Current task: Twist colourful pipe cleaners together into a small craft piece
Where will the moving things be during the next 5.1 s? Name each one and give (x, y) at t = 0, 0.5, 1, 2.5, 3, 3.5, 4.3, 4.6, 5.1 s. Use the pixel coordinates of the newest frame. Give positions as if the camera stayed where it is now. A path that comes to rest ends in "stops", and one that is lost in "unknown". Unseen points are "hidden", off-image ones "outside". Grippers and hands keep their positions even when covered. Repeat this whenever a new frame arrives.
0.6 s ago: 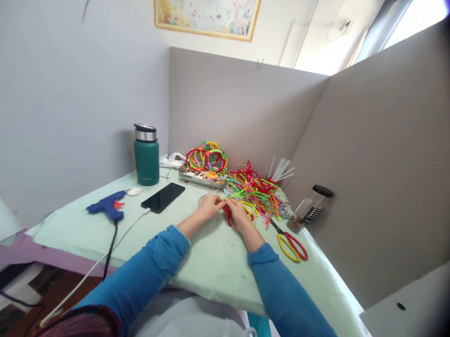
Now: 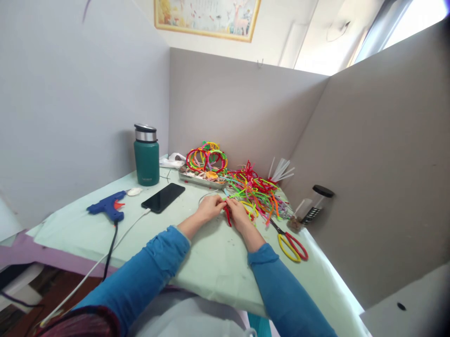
red pipe cleaner: (227, 211) (228, 211) (227, 208) (225, 199) stops

